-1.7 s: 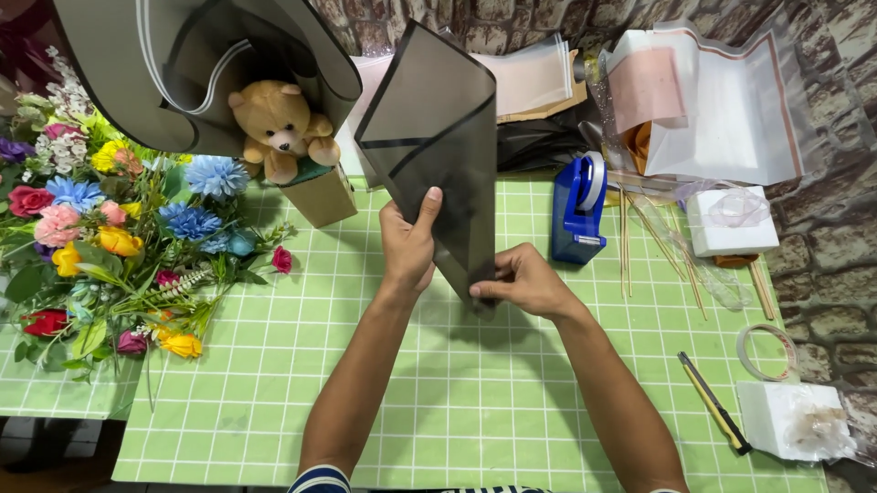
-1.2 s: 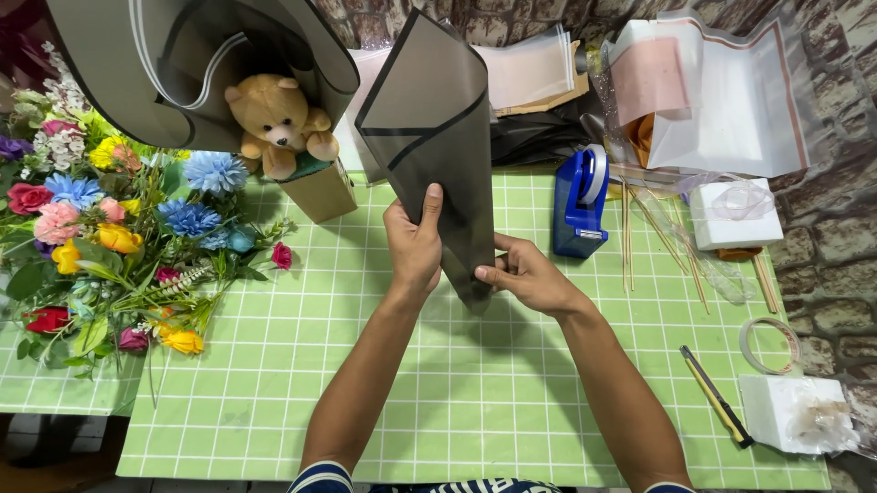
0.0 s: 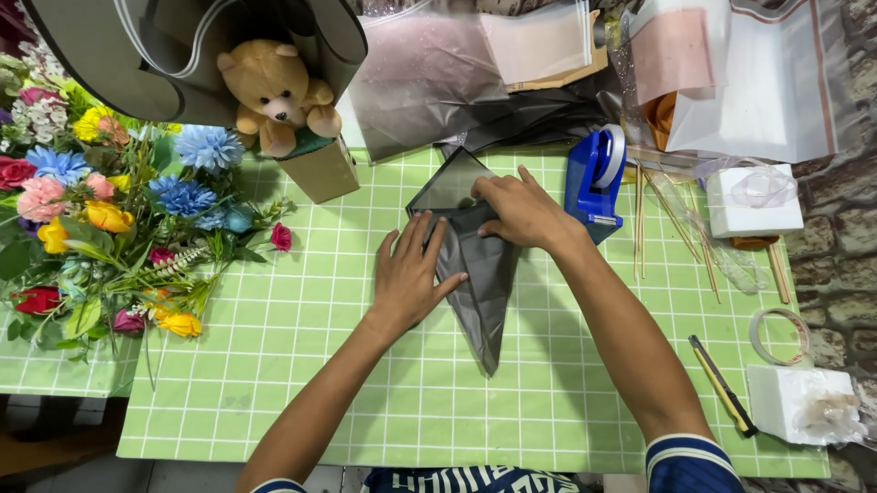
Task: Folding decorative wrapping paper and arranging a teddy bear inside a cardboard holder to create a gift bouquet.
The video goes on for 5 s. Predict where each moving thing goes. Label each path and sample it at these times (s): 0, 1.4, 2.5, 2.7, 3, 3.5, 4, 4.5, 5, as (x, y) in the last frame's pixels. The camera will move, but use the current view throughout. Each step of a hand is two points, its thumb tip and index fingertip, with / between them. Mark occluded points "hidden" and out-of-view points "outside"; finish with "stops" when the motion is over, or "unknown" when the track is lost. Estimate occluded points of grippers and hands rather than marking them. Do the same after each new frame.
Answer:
translucent black wrapping paper sheet: (473, 251) (466, 259) (460, 263) (467, 266) (475, 265) (475, 264) (476, 268) stops
left hand: (467, 274)/(443, 223) (461, 333)/(485, 326) (440, 372)/(460, 300) (403, 294)/(417, 281) (456, 295)/(441, 277) (437, 281)/(434, 277) (450, 300)/(444, 283) (421, 304)/(434, 307) (412, 270)/(396, 228)
right hand: (481, 234)/(476, 194) (519, 244)/(514, 236) (485, 232)/(482, 235) (483, 232)/(483, 235) (483, 233)/(483, 236) (482, 231)/(481, 236) (473, 248)/(492, 209) (457, 300)/(447, 269) (435, 316)/(421, 284)

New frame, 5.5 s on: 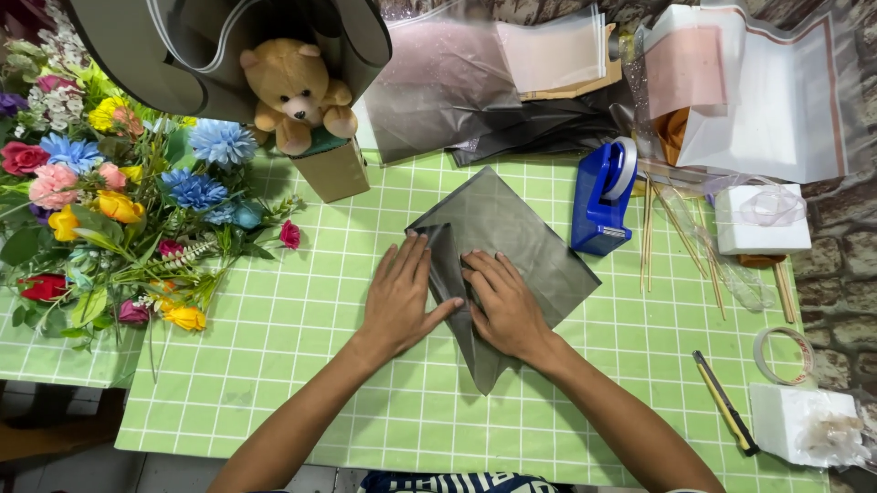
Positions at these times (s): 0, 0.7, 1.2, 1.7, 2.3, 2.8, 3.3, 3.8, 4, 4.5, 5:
translucent black wrapping paper sheet: (493, 271) (495, 274) (497, 274) (495, 274) (486, 271) (473, 269) stops
left hand: (466, 301)/(432, 253) (479, 355)/(453, 261) (480, 372)/(458, 261) (481, 377)/(459, 259) (480, 377)/(457, 257) (475, 373)/(451, 258) (474, 372)/(453, 257) (474, 377)/(454, 261) (468, 331)/(437, 247) (474, 321)/(442, 243) (477, 320)/(464, 254)
right hand: (470, 302)/(462, 276) (469, 392)/(465, 291) (475, 377)/(468, 322) (489, 351)/(457, 346) (547, 309)/(539, 295) (466, 228)/(465, 229) (457, 239)/(470, 232) (470, 300)/(457, 259) (470, 303)/(457, 262) (471, 306)/(462, 261) (479, 339)/(472, 286)

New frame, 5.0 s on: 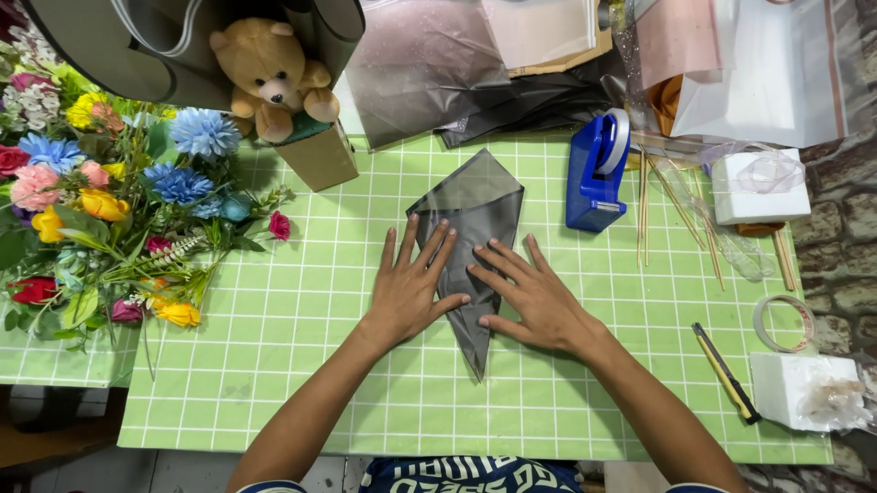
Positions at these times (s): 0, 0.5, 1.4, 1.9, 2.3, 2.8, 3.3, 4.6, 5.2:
left hand: (472, 301)/(456, 235) (473, 348)/(478, 250) (477, 331)/(465, 246) (479, 329)/(468, 247) (470, 299)/(469, 240) (479, 322)/(469, 241) (481, 334)/(468, 240) (479, 338)/(469, 238) (488, 317)/(465, 236)
right hand: (475, 320)/(465, 267) (476, 354)/(472, 297) (485, 336)/(482, 329) (480, 336)/(478, 327) (481, 339)/(477, 329) (501, 270)/(489, 245) (502, 247)/(500, 219) (474, 356)/(472, 351) (514, 353)/(503, 335)

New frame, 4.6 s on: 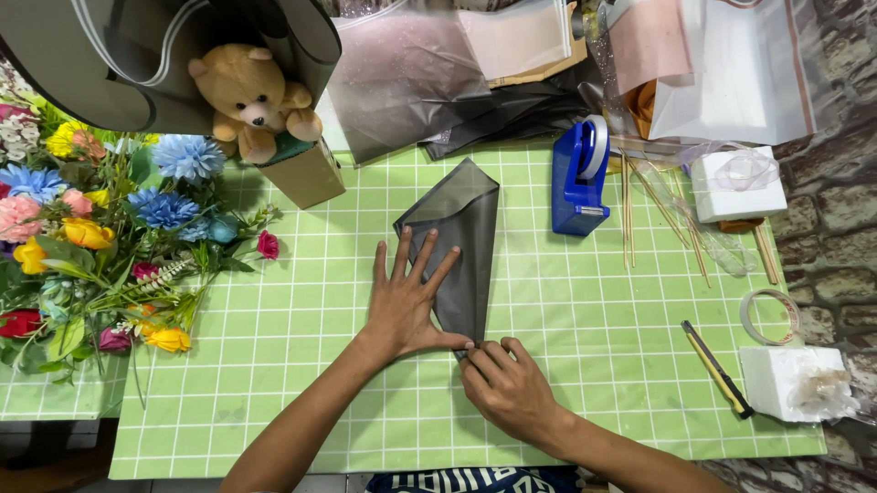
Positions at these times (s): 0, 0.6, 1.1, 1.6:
left hand: (473, 347)/(457, 248) (480, 325)/(453, 247) (495, 339)/(457, 266) (492, 340)/(455, 263)
right hand: (467, 365)/(466, 361) (508, 360)/(497, 342) (537, 316)/(535, 310) (493, 338)/(519, 286)

